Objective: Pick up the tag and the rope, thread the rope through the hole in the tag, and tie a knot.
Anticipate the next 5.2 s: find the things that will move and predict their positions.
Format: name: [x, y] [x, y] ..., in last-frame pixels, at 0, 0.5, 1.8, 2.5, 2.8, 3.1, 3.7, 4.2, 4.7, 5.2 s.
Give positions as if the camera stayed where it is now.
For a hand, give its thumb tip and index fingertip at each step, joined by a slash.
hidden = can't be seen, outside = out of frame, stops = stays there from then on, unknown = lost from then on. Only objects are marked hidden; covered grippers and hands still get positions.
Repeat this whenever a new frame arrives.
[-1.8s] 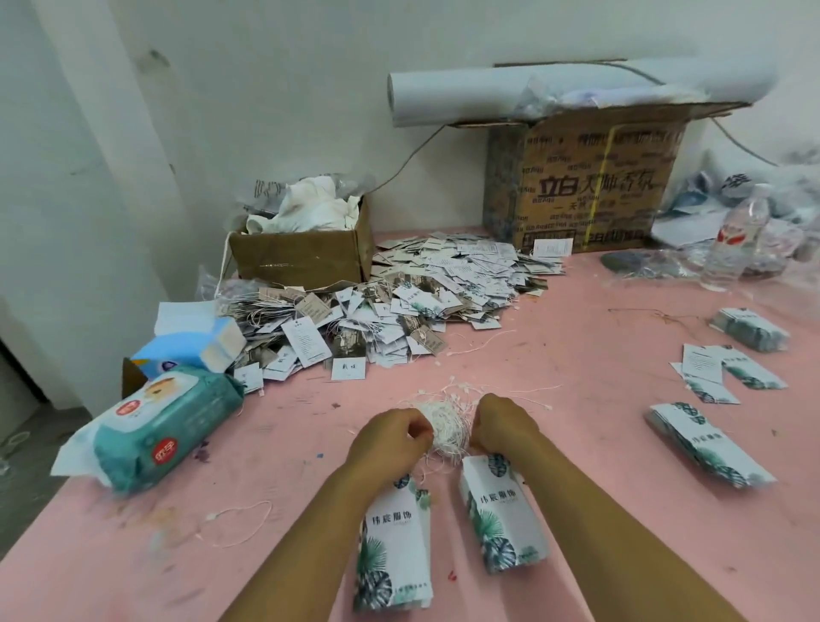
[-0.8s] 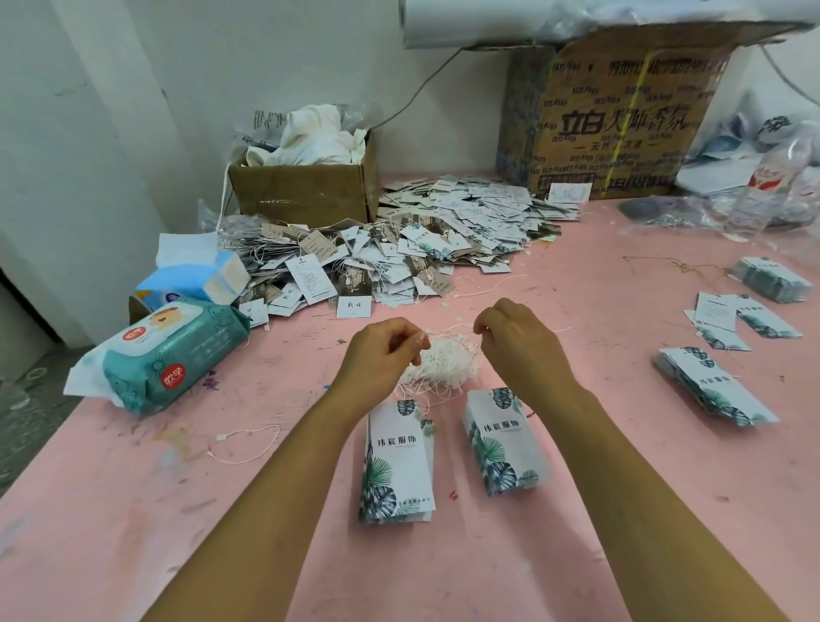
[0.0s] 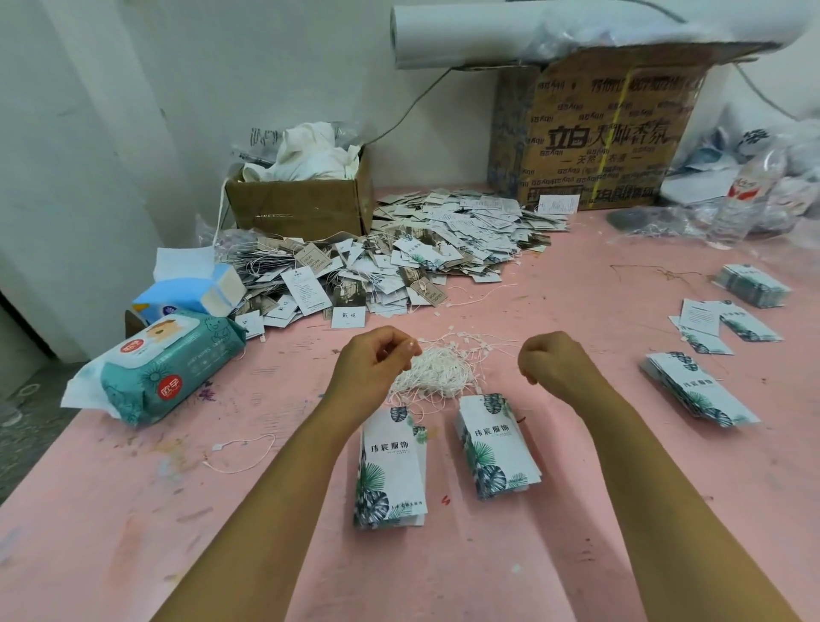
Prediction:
white leaf-print tag: [498, 444] [498, 444] [505, 428] [434, 431] [433, 426] [431, 424] [431, 424] [435, 434] stops
white leaf-print tag: [391, 466] [391, 466] [385, 435] [431, 431] [430, 425] [430, 423] [430, 424] [433, 433] stops
thin white string: [469, 342] [464, 340] hidden hidden [457, 367] [455, 359] [451, 356] [429, 370] stops
left hand: [411, 340]/[421, 350] [417, 341]/[426, 351] [378, 400]/[374, 379] [419, 379]/[423, 364] [418, 386]/[419, 357] [416, 384]/[417, 360] [412, 373]/[421, 359] [418, 374]/[427, 359] [418, 375]/[428, 360] [422, 380]/[430, 364]
right hand: [529, 364]/[521, 376] [518, 373]/[511, 324] [497, 413]/[500, 380] [442, 373]/[443, 375] [464, 365]/[456, 365] [463, 364]/[460, 355] [455, 355]/[457, 360] [434, 372]/[439, 369] stops

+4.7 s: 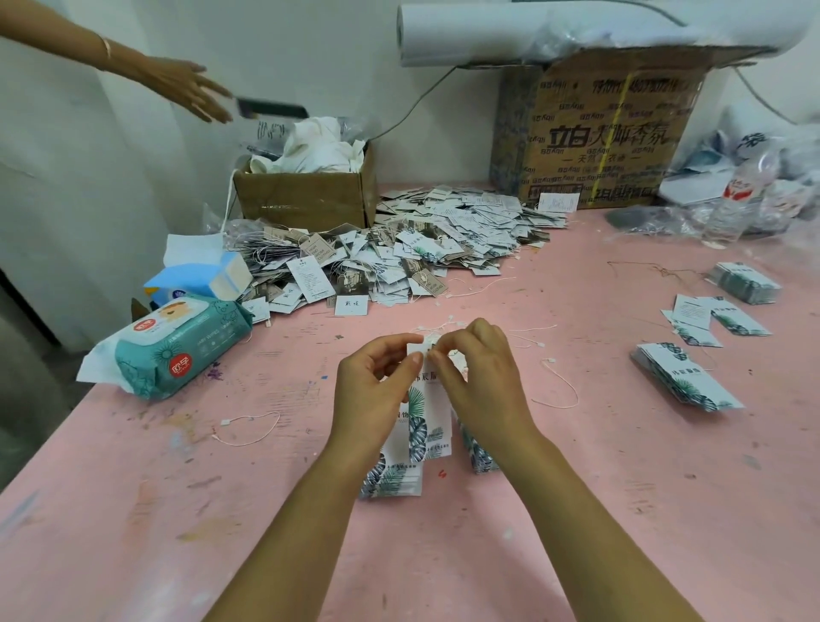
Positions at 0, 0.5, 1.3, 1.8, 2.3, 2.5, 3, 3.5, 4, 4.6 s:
white leaf-print tag: [430, 408] [431, 411] [429, 392] [411, 394] [412, 379] [426, 400] [424, 425] stops
white leaf-print tag: [428, 409] [429, 413] [428, 393] [410, 396] [410, 380] [424, 401] [423, 425] stops
thin white string: [427, 350] [430, 351] [415, 343] [399, 344] [425, 343] [435, 355] [428, 362] [422, 360] [428, 360] [433, 359]
left hand: [418, 352]/[428, 337] [422, 357]/[430, 341] [415, 349]/[421, 351] [374, 329]/[384, 335] [370, 333]/[371, 330] [384, 342]/[386, 331] [416, 347]/[419, 350] [419, 351]/[425, 360] [423, 358]/[430, 361] [431, 360]/[431, 366]
right hand: [431, 348]/[434, 348] [434, 350]/[437, 350] [414, 346]/[412, 339] [421, 346]/[411, 341] [473, 341]/[470, 347] [490, 340]/[469, 328] [433, 352]/[434, 350] [423, 356]/[418, 351] [427, 359]/[428, 346] [432, 363]/[430, 357]

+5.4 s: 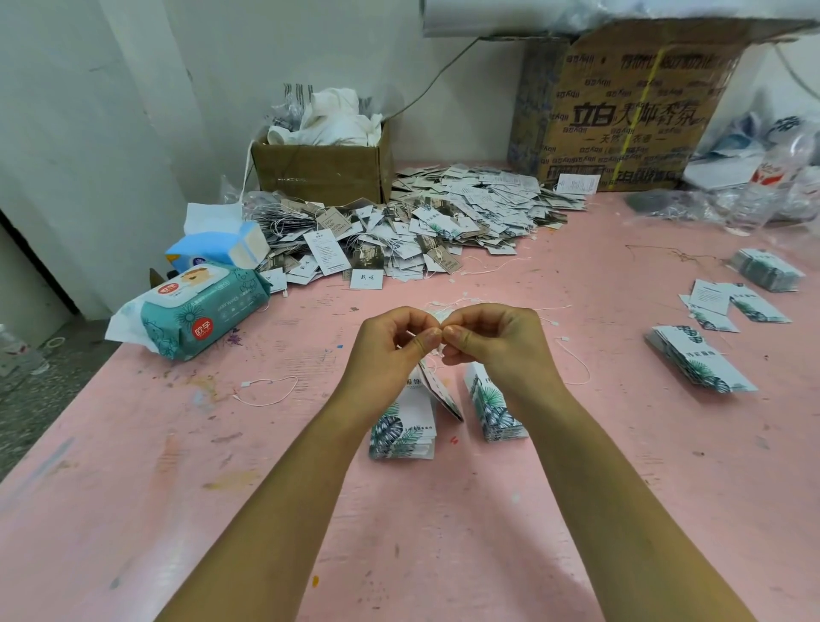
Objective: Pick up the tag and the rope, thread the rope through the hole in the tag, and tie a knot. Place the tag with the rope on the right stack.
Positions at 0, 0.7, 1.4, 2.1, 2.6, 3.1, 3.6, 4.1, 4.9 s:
white leaf-print tag: [442, 391] [444, 380] [457, 336] [502, 306] [557, 367] [574, 379] stops
white leaf-print tag: [439, 394] [443, 381] [450, 339] hidden hidden hidden hidden hidden hidden
thin white string: [441, 337] [436, 324] hidden hidden hidden [576, 351] stops
thin white string: hidden hidden hidden hidden hidden hidden [460, 345] [436, 307] [447, 321]
left hand: [442, 330]/[445, 333] [434, 305]/[446, 314] [427, 322]/[447, 318] [474, 316]/[481, 297] [414, 338]/[427, 324] [415, 364]/[423, 346] [419, 370]/[425, 350] [420, 323]/[412, 290] [415, 319]/[419, 322]
right hand: [438, 332]/[441, 326] [450, 345]/[430, 295] [465, 310]/[465, 305] [498, 311]/[486, 302] [577, 366]/[573, 370] [470, 345]/[469, 347] [474, 346]/[473, 342] [449, 300]/[442, 302] [485, 318]/[477, 322]

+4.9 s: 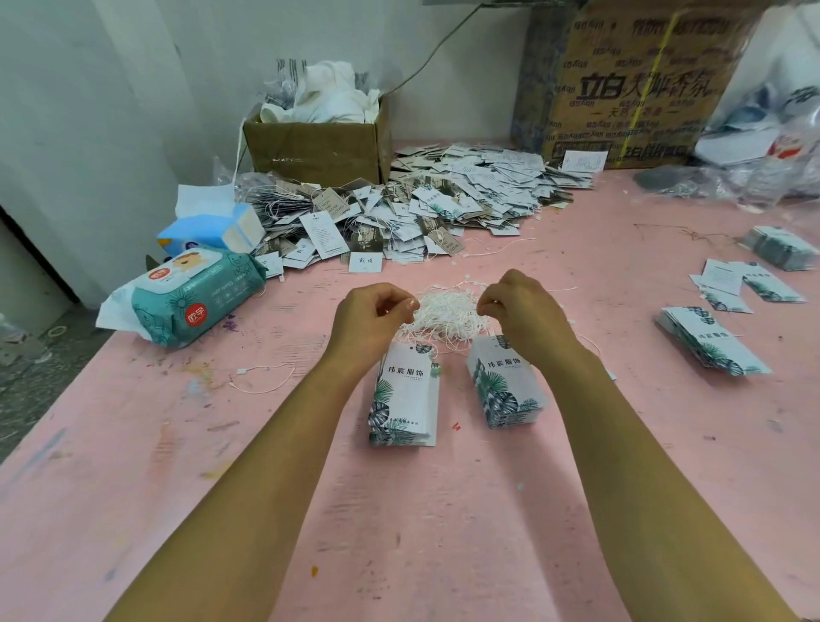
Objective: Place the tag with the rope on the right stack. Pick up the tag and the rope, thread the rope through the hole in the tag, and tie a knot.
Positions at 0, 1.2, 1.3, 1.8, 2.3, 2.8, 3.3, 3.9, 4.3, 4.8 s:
white leaf-print tag: [506, 376] [508, 377] [507, 375] [507, 366] [479, 339] [454, 348] [444, 353] [446, 353] [447, 357] [446, 365]
white leaf-print tag: [401, 390] [403, 390] [400, 388] [397, 384] [416, 350] [441, 357] [449, 402] [443, 407] [440, 410] [440, 416]
thin white string: [448, 304] hidden hidden hidden hidden hidden [469, 313] [459, 311] [455, 307] [450, 313]
left hand: [415, 302]/[419, 305] [412, 359]/[387, 340] [409, 358]/[387, 343] [400, 353]/[385, 339] [406, 314]/[405, 316] [433, 315]/[433, 314] [426, 311]/[436, 306] [433, 311]/[441, 305] [439, 315]/[447, 309] [446, 320]/[450, 313]
right hand: [488, 301]/[479, 305] [491, 367]/[534, 365] [490, 362]/[525, 362] [498, 348]/[514, 342] [482, 317]/[485, 323] [457, 318]/[463, 331] [480, 305]/[476, 282] [460, 309]/[460, 313] [460, 307]/[458, 308] [453, 309]/[453, 316]

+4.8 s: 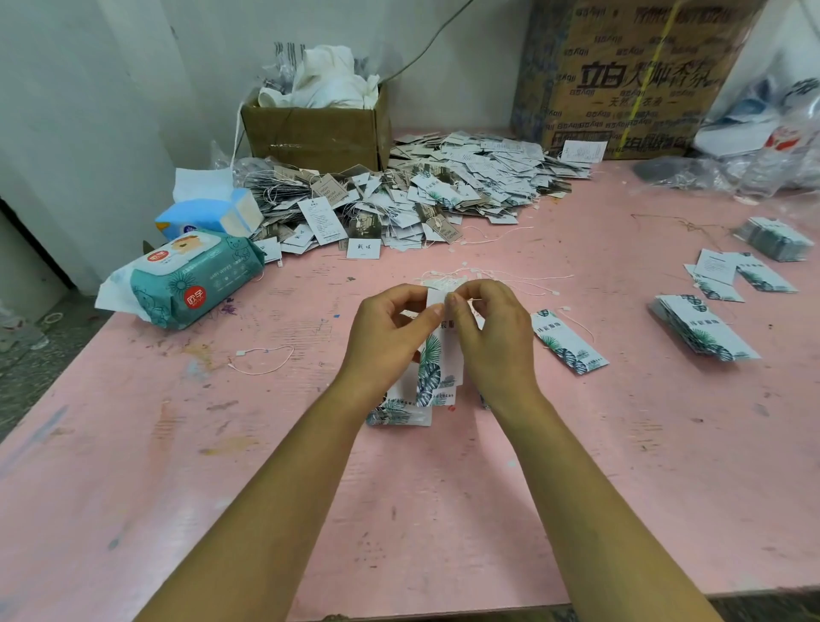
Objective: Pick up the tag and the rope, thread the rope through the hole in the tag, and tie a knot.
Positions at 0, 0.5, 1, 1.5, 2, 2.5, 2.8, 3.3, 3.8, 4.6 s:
white leaf-print tag: [442, 341] [451, 354] [438, 369] [429, 362] [434, 350] [432, 364] [432, 365] [432, 369] [433, 369] [438, 354]
white leaf-print tag: [436, 394] [447, 358] [436, 373] [423, 363] [426, 354] [425, 366] [425, 367] [425, 371] [426, 371] [429, 356]
thin white string: [447, 295] [433, 296] [422, 311] [438, 317] [448, 311] [442, 309] [443, 308] [444, 306] [444, 322] [428, 301]
left hand: [443, 302]/[447, 295] [431, 298]/[436, 305] [408, 296]/[420, 308] [387, 288]/[393, 287] [418, 297]/[419, 276] [442, 306]/[445, 303] [443, 306]/[446, 303] [443, 309]/[444, 309] [450, 320]/[446, 315] [424, 280]/[428, 281]
right hand: [450, 292]/[449, 298] [437, 299]/[438, 306] [438, 310]/[436, 315] [482, 314]/[478, 317] [488, 303]/[487, 290] [443, 304]/[444, 297] [445, 305]/[447, 302] [443, 305]/[443, 297] [448, 321]/[443, 318] [439, 328]/[425, 287]

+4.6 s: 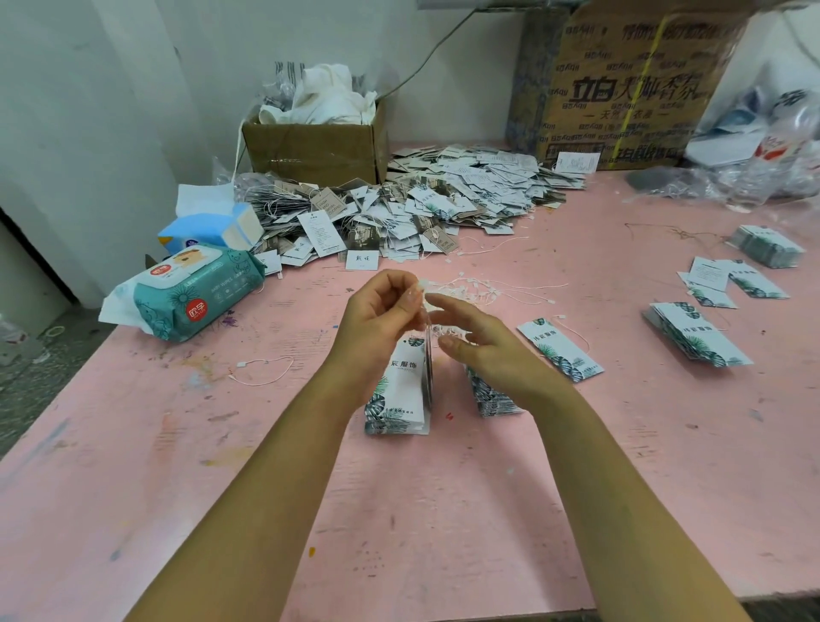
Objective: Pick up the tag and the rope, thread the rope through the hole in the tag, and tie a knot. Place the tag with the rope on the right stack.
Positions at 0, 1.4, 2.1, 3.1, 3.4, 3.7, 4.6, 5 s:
white leaf-print tag: [428, 363] [556, 342] [546, 359] stops
thin white string: hidden hidden [419, 324] [435, 301] [439, 298] [456, 290] [409, 298] [406, 304]
left hand: [419, 291]/[423, 292] [402, 348]/[396, 319] [390, 324]/[391, 314] [429, 310]/[435, 306] [410, 306]/[412, 311] [408, 300]/[401, 316] [410, 303]/[412, 284] [415, 307]/[415, 280]
right hand: [436, 338]/[422, 297] [579, 321]/[564, 312] [430, 335]/[418, 324] [450, 301]/[435, 294] [484, 308]/[456, 294] [507, 303]/[486, 290] [409, 300]/[403, 286] [408, 299]/[406, 298]

